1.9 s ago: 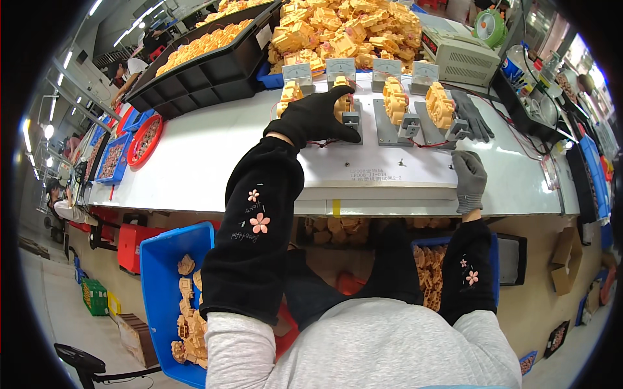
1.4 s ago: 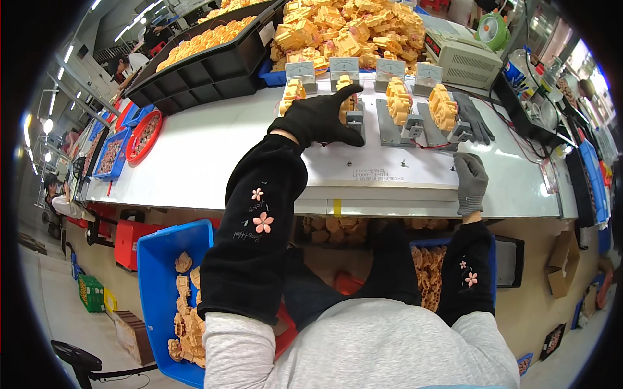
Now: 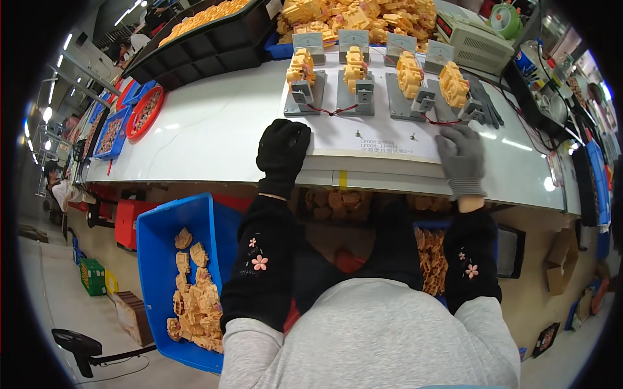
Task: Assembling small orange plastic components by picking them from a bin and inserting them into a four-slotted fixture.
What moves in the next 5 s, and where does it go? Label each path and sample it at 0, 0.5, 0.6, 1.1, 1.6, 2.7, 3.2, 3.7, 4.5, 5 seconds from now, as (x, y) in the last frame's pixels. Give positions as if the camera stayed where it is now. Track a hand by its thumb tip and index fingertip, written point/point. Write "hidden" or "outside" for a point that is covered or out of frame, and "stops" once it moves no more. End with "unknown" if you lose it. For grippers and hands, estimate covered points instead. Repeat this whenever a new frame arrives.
left hand: (303, 133)/(300, 129) (295, 133)/(292, 129) (293, 134)/(289, 128) (290, 137)/(288, 131) (299, 132)/(300, 120) (322, 145)/(319, 128) (295, 161)/(288, 146) (294, 162)/(288, 146) (295, 163)/(287, 147) (461, 158)/(462, 118)
right hand: (440, 136)/(444, 138) (408, 136)/(411, 127) (382, 138)/(387, 121) (354, 139)/(356, 126) (354, 133)/(355, 128) (350, 133)/(352, 126) (354, 135)/(356, 133) unknown

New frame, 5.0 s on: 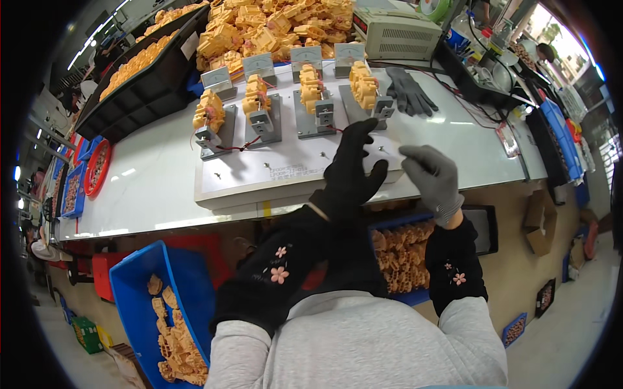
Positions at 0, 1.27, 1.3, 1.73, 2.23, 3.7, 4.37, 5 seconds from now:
orange plastic component: (363, 86) (384, 39) (391, 20) (302, 46) (313, 40) outside hidden hidden
orange plastic component: (311, 88) (311, 88) (311, 88) (309, 89) (311, 83) outside hidden hidden
left hand: (383, 165)/(374, 123) (394, 158)/(398, 113) (394, 158)/(397, 114) (354, 151)/(334, 119) (347, 145)/(332, 111) (242, 185)/(235, 167) (269, 168)/(262, 143) (269, 176)/(272, 145)
right hand: (404, 164)/(402, 152) (392, 59)/(391, 31) (405, 34)/(401, 6) (312, 84)/(301, 57) (308, 93)/(312, 51) outside (261, 1)/outside (251, 128)/(258, 101)

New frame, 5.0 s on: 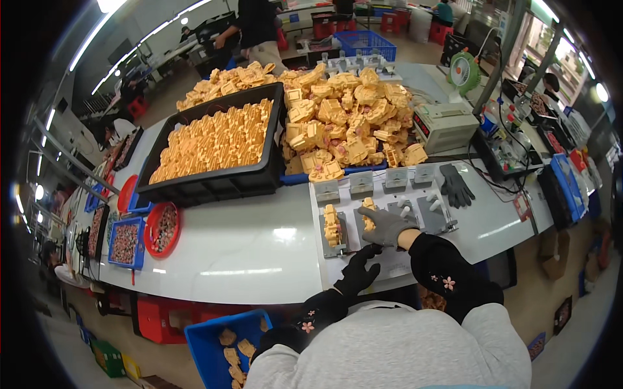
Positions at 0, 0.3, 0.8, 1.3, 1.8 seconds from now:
orange plastic component: (369, 214) (372, 210) (336, 177) (339, 177) (334, 80)
orange plastic component: (332, 225) (332, 225) (332, 225) (330, 214) (323, 100)
left hand: (375, 266)/(377, 244) (373, 265)/(388, 249) (353, 261)/(349, 247) (347, 273)/(350, 256) (328, 272)/(326, 252)
right hand: (365, 234)/(362, 208) (369, 230)/(365, 210) (334, 207)/(332, 189) (328, 214)/(335, 187) (320, 108)/(327, 84)

